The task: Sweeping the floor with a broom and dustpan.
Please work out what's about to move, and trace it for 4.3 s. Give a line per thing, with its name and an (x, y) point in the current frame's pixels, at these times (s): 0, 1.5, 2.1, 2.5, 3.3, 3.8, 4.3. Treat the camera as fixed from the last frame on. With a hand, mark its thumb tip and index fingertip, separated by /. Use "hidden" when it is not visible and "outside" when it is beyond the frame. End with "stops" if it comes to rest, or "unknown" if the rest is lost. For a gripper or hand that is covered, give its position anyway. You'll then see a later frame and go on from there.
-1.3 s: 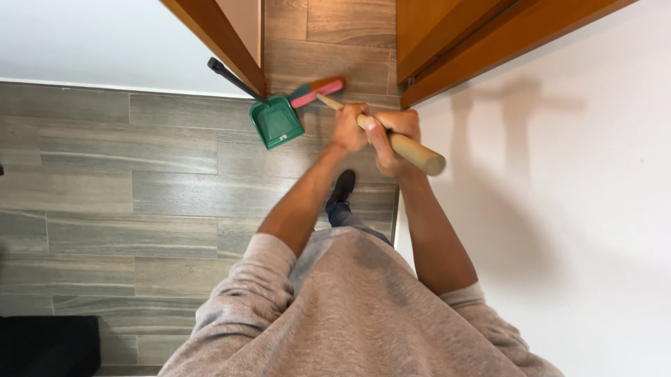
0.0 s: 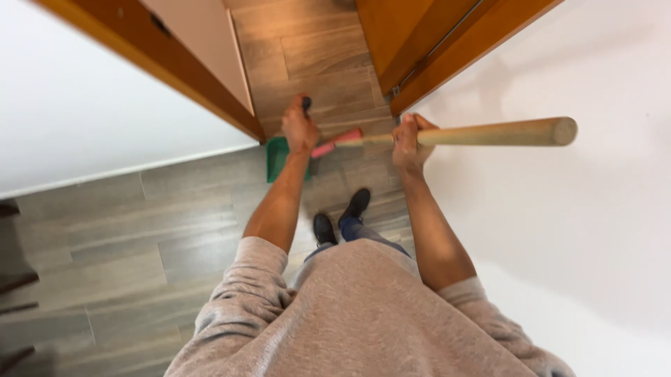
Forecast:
wooden-handled broom with pink head: (380, 139) (443, 98) (374, 135) (310, 154) (373, 274) (248, 302) (138, 364)
green dustpan with long black handle: (279, 155) (369, 106) stops
left hand: (300, 115)/(306, 98) (448, 68)/(449, 50) (378, 143)/(376, 136) (347, 155)/(344, 149) (382, 243)/(379, 243) (299, 252)/(290, 253) (199, 285)/(200, 290)
right hand: (406, 117)/(404, 141) (464, 66)/(464, 93) (400, 103)/(405, 124) (361, 172)/(358, 188) (386, 308)/(406, 311) (260, 315)/(282, 323) outside

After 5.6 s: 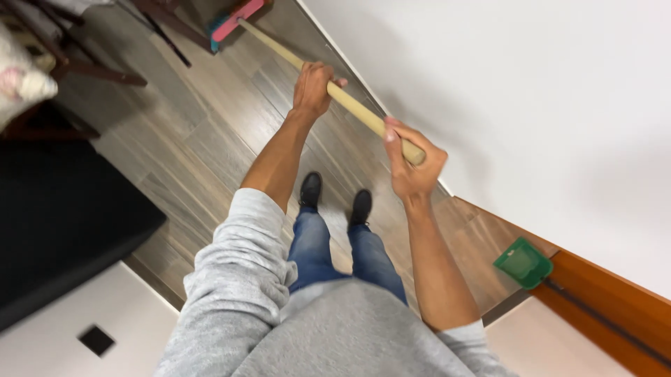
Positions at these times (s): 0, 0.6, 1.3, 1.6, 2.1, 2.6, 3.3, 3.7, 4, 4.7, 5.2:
wooden-handled broom with pink head: (296, 61) (263, 45) (295, 61) (276, 47) (277, 51) (294, 48) (313, 80) (282, 40) (300, 72) (295, 138) (264, 174)
left hand: (345, 81)/(330, 84) (290, 85)/(293, 80) (317, 94)/(324, 86) (300, 81)/(301, 75) (297, 96)/(299, 70) (332, 78)/(316, 65) (372, 77)/(357, 92) (340, 71)/(329, 62) (344, 105)/(334, 80) (359, 131)/(353, 134) (331, 169)/(317, 163)
right hand: (389, 131)/(386, 128) (315, 106)/(329, 107) (341, 118)/(353, 118) (319, 99)/(330, 101) (327, 120)/(334, 119) (356, 121)/(367, 119) (394, 73)/(391, 117) (355, 66)/(348, 97) (355, 126)/(343, 143) (362, 162)/(384, 192) (289, 210)/(307, 226)

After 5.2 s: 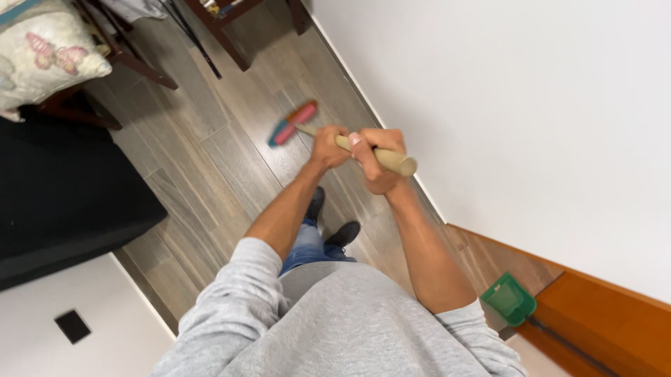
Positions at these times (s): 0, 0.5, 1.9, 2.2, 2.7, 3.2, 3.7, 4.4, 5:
wooden-handled broom with pink head: (313, 132) (266, 151) (133, 101) (160, 117) (134, 74) (143, 51) (114, 81) (68, 32) (15, 11)
left hand: (360, 149)/(348, 145) (323, 149)/(315, 154) (202, 108)/(196, 110) (235, 118)/(223, 125) (216, 70)/(210, 89) (205, 81)/(198, 76) (205, 72)/(197, 93) (108, 24)/(122, 43) (74, 11)/(81, 29)
right hand: (351, 136)/(358, 159) (291, 157)/(320, 180) (133, 114)/(160, 132) (153, 104)/(176, 126) (144, 76)/(179, 99) (158, 69)/(171, 84) (79, 26)/(120, 54) (71, 72)/(82, 59) (32, 51)/(51, 42)

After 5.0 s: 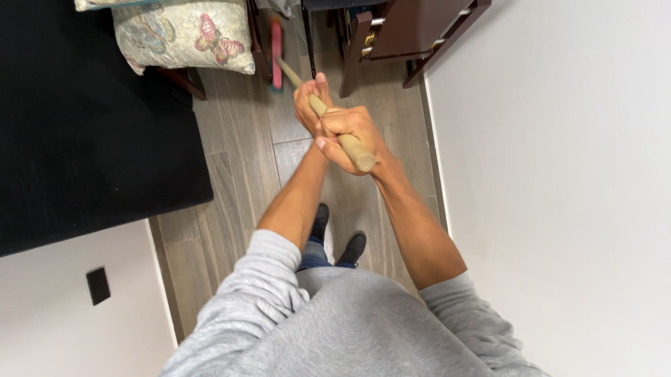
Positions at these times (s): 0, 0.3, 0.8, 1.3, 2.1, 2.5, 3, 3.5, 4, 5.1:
wooden-handled broom with pink head: (296, 81) (295, 56) (308, 51) (312, 66) (314, 137) (353, 222) (286, 215) (213, 268) (180, 209) (340, 344)
left hand: (322, 80)/(310, 89) (323, 66)/(308, 77) (334, 77)/(338, 75) (356, 64)/(339, 61) (357, 143)/(344, 145) (388, 204)/(379, 209) (329, 197)/(318, 209) (280, 231)/(277, 239) (233, 211)/(226, 212) (366, 318)/(357, 311)
right hand: (322, 146)/(342, 145) (296, 116)/(306, 117) (326, 83)/(336, 91) (339, 53)/(363, 57) (353, 155)/(362, 174) (411, 223)/(422, 247) (314, 260)/(332, 267) (207, 280)/(231, 303) (182, 268)/(193, 281) outside

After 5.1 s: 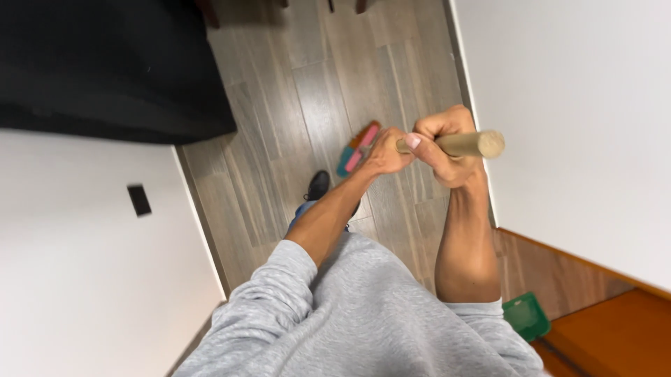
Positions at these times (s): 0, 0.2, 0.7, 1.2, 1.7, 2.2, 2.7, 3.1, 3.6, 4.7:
wooden-handled broom with pink head: (401, 146) (435, 135) (421, 91) (520, 160) (489, 142) (514, 309) (447, 237) (440, 311) (305, 194) (231, 215)
left hand: (419, 151)/(408, 149) (437, 142)/(430, 146) (428, 147)/(428, 137) (496, 192)/(482, 187) (463, 190)/(466, 179) (485, 312)/(477, 306) (435, 265)/(431, 260) (434, 310)/(428, 308) (326, 223)/(326, 216) (270, 228)/(262, 225)
right hand: (410, 137)/(444, 156) (478, 138)/(492, 144) (480, 133)/(465, 147) (617, 131)/(590, 177) (522, 197)/(502, 211) (590, 343)/(564, 366) (497, 324)/(476, 335) (477, 339)/(463, 372) (326, 280)/(315, 293) (232, 289)/(229, 294)

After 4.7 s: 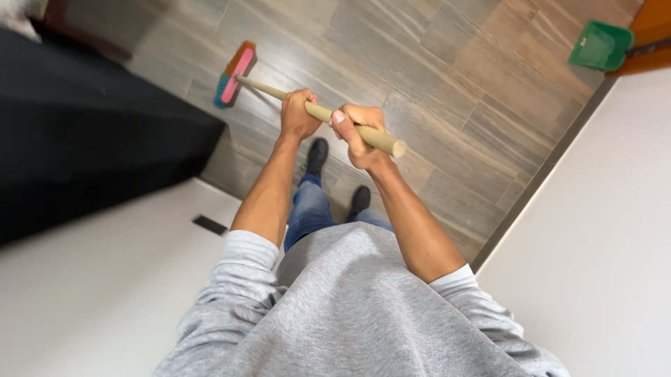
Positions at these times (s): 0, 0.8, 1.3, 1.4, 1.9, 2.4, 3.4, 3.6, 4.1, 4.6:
wooden-handled broom with pink head: (279, 94) (391, 211) (269, 233) (265, 234) (345, 272) (466, 289) (519, 226) (566, 218) (581, 140) (577, 104)
left hand: (321, 105)/(313, 108) (400, 183)/(388, 188) (308, 206)/(295, 219) (306, 209)/(292, 223) (368, 236)/(355, 249) (477, 239)/(471, 250) (514, 199)/(509, 206) (562, 194)/(553, 203) (562, 147)/(557, 153) (557, 141)/(555, 140)
right hand: (338, 115)/(340, 135) (422, 251)/(445, 265) (318, 266)/(336, 268) (309, 272)/(333, 273) (397, 302)/(417, 301) (559, 307)/(578, 297) (650, 282)/(648, 286) outside outside outside

